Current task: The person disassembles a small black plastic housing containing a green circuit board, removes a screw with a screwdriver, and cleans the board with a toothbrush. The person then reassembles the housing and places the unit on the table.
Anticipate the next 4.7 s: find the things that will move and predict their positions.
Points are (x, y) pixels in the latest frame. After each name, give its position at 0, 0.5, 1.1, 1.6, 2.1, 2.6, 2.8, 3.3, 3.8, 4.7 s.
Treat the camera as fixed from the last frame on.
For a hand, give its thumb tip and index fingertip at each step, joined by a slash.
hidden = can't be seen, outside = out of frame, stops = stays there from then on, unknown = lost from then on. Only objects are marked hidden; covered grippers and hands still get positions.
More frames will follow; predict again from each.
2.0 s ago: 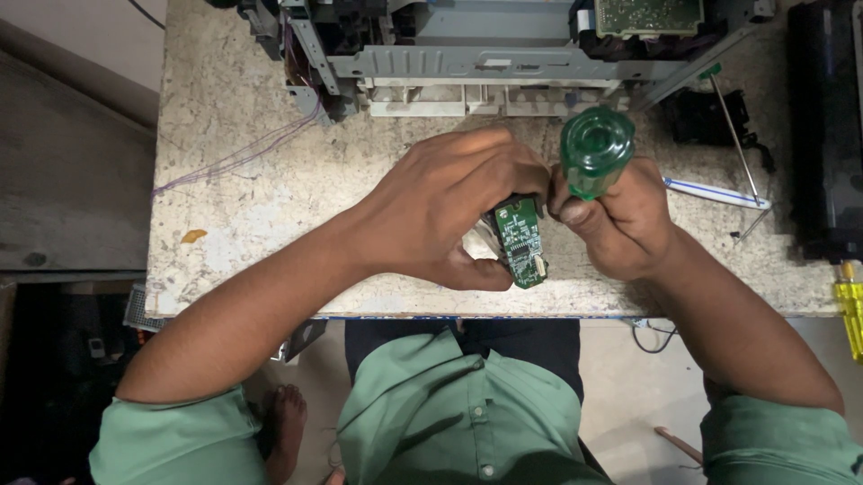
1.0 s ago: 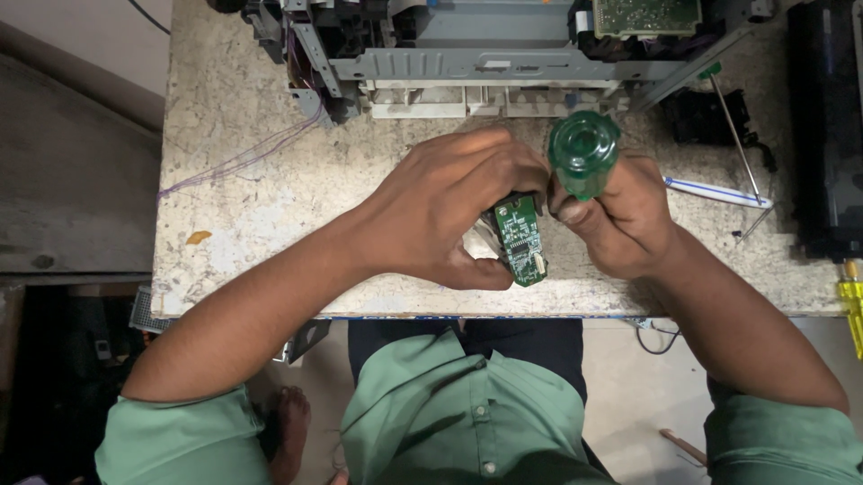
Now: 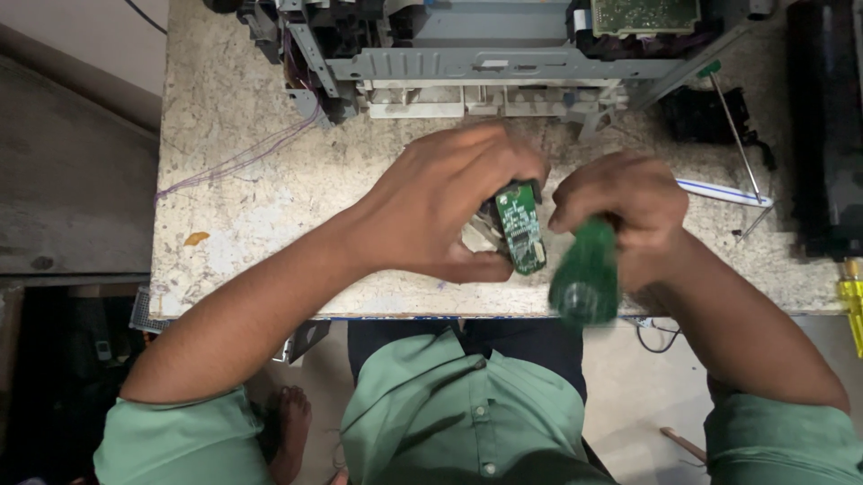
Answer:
large screwdriver with translucent green handle: (591, 259) (543, 327) (558, 355) (702, 120) (566, 137) (561, 132) (562, 129) (554, 155) (503, 162) (503, 162)
black plastic housing with green circuit board: (512, 228) (507, 203) (512, 207) (477, 187) (467, 195) (470, 217) (468, 226) (472, 243) (463, 241) (464, 239)
left hand: (506, 259)/(533, 176) (528, 245)/(529, 163) (523, 248)/(537, 168) (505, 230)/(498, 118) (482, 236)/(477, 123) (490, 188)/(506, 137) (494, 204)/(517, 148) (514, 201)/(532, 184) (405, 292)/(423, 202) (413, 294)/(443, 203)
right hand: (593, 248)/(553, 224) (507, 271)/(509, 243) (515, 267)/(533, 239) (616, 101)/(631, 132) (602, 156)/(596, 120) (591, 166)/(606, 131) (601, 165)/(611, 128) (584, 193)/(603, 149) (528, 289)/(508, 205) (514, 288)/(505, 235)

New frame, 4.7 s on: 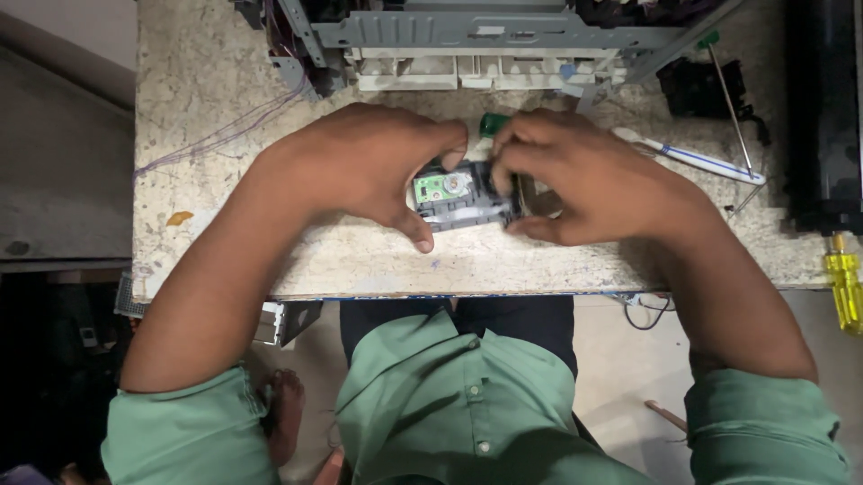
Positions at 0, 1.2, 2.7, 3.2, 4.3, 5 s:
black plastic housing with green circuit board: (467, 194) (514, 167) (501, 153) (501, 158) (504, 163) (497, 164)
left hand: (419, 247)/(446, 159) (497, 170)/(497, 141) (480, 152)/(511, 94) (474, 157)/(497, 99) (472, 157)/(493, 104) (463, 152)/(509, 102)
right hand: (515, 240)/(506, 188) (512, 205)/(574, 156) (499, 193)/(584, 171) (490, 195)/(575, 178) (492, 205)/(580, 183) (498, 202)/(583, 173)

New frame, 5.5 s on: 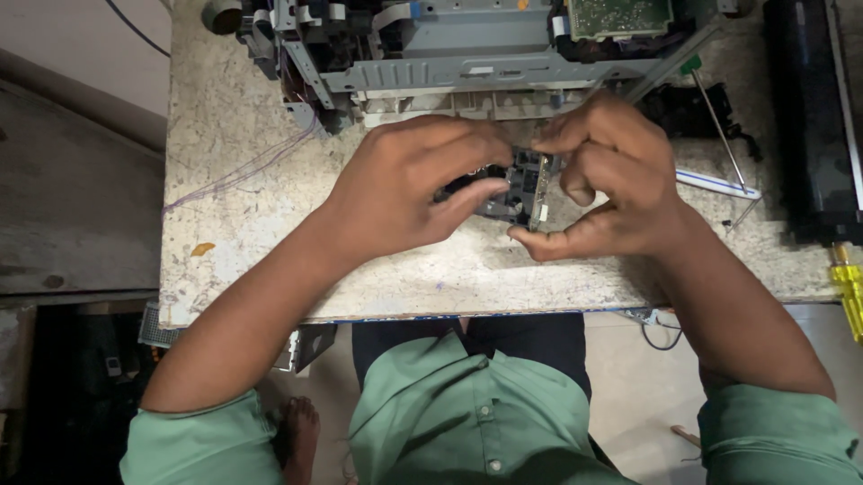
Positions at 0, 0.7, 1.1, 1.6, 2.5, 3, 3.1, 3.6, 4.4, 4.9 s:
black plastic housing with green circuit board: (510, 187) (508, 202) (516, 199) (535, 173) (518, 186) (518, 197) (502, 209) (517, 191) (511, 211) (517, 197)
left hand: (499, 194)/(499, 159) (503, 202)/(504, 164) (492, 188)/(499, 171) (506, 182)/(520, 146) (502, 189)/(499, 166) (501, 184)/(497, 156) (482, 178)/(482, 151) (509, 201)/(510, 160) (493, 193)/(536, 122) (497, 197)/(530, 149)
right hand: (513, 224)/(590, 195) (513, 235)/(589, 201) (519, 233)/(592, 193) (524, 206)/(611, 184) (507, 216)/(593, 203) (502, 233)/(584, 211) (498, 239)/(576, 215) (518, 225)/(595, 202) (518, 241)/(571, 199) (523, 226)/(568, 177)

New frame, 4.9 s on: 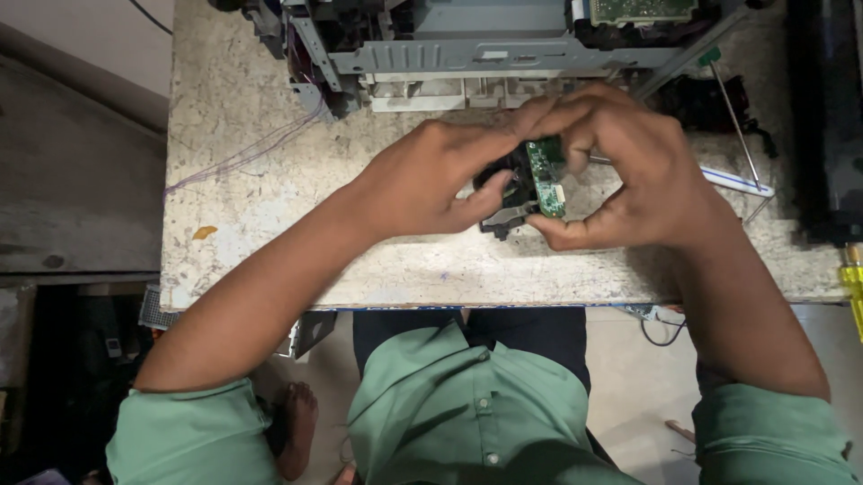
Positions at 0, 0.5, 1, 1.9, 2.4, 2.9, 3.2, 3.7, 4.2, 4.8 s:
black plastic housing with green circuit board: (526, 186) (528, 188) (521, 193) (539, 158) (536, 162) (535, 163) (537, 158) (523, 149) (535, 157) (531, 186)
small shiny square metal piece: hidden hidden hidden hidden hidden hidden hidden hidden (512, 166) (514, 195)
left hand: (504, 185)/(541, 136) (508, 189)/(547, 132) (514, 212)/(541, 126) (522, 159)/(520, 125) (517, 171)/(514, 143) (515, 174)/(515, 154) (518, 168)/(519, 135) (509, 155)/(507, 126) (506, 135)/(504, 119) (492, 157)/(526, 85)
right hand: (530, 217)/(581, 166) (535, 217)/(586, 164) (530, 224)/(589, 169) (530, 196)/(625, 176) (520, 199)/(618, 185) (523, 198)/(620, 184) (528, 194)/(628, 170) (529, 178)/(596, 111) (604, 101)/(544, 84) (553, 138)/(515, 125)

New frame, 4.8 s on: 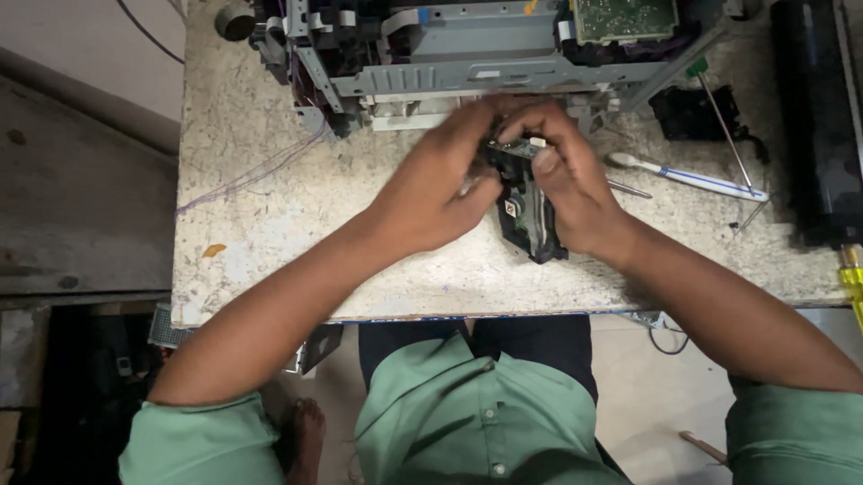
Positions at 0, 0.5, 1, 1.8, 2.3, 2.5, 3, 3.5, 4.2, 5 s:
black plastic housing with green circuit board: (527, 199) (540, 209) (538, 213) (547, 216) (547, 214) (544, 217) (538, 219) (546, 206) (550, 194) (563, 204)
small shiny square metal piece: (511, 209) (526, 212) (523, 217) (537, 219) (535, 222) (529, 222) (523, 223) (533, 214) hidden hidden
left hand: (489, 172)/(518, 103) (508, 183)/(536, 91) (500, 193)/(523, 103) (522, 200)/(535, 104) (518, 201)/(523, 112) (507, 197)/(523, 107) (495, 193)/(526, 106) (499, 179)/(531, 98) (520, 177)/(518, 155) (527, 181)/(528, 156)
right hand: (546, 153)/(509, 141) (537, 164)/(510, 147) (525, 159)/(508, 155) (535, 166)/(517, 163) (533, 167)/(515, 166) (532, 166)/(516, 166) (524, 171)/(516, 165) (552, 148)/(527, 154) (570, 122)/(534, 129) (580, 132)/(546, 138)

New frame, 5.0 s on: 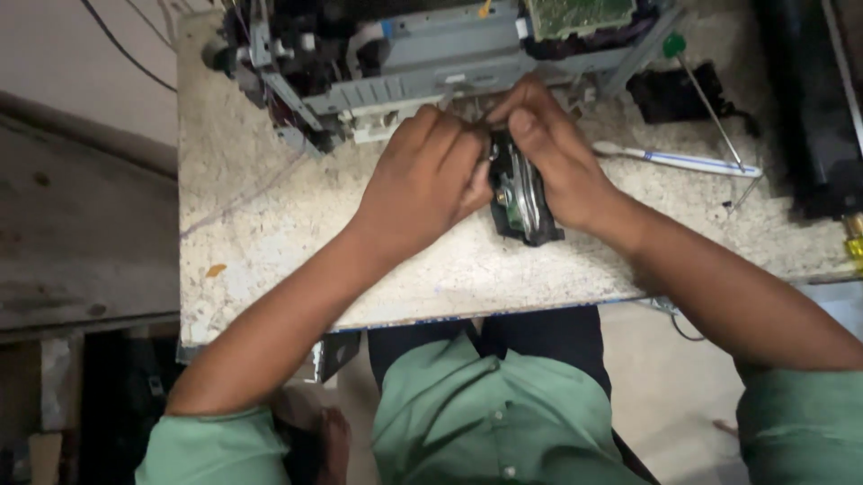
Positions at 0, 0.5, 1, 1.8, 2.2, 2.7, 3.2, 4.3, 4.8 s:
black plastic housing with green circuit board: (520, 189) (526, 171) (475, 171) (474, 203) stops
small shiny square metal piece: hidden (462, 137) (446, 134) (468, 140) (478, 140) (490, 146) (476, 133) (487, 155) (490, 163)
left hand: (481, 169)/(475, 144) (452, 141)/(444, 143) (435, 137)/(435, 142) (459, 151)/(451, 148) (470, 147)/(467, 143) (483, 159)/(492, 124) (477, 156)/(475, 117) (474, 158)/(470, 149) (482, 168)/(465, 145)
right hand: (519, 115)/(496, 125) (479, 176)/(483, 149) (495, 203)/(466, 109) (493, 149)/(480, 132) (493, 143)/(491, 138) (512, 146)/(508, 141) (542, 116)/(547, 100) (483, 184)/(484, 139) (489, 183)/(492, 142)

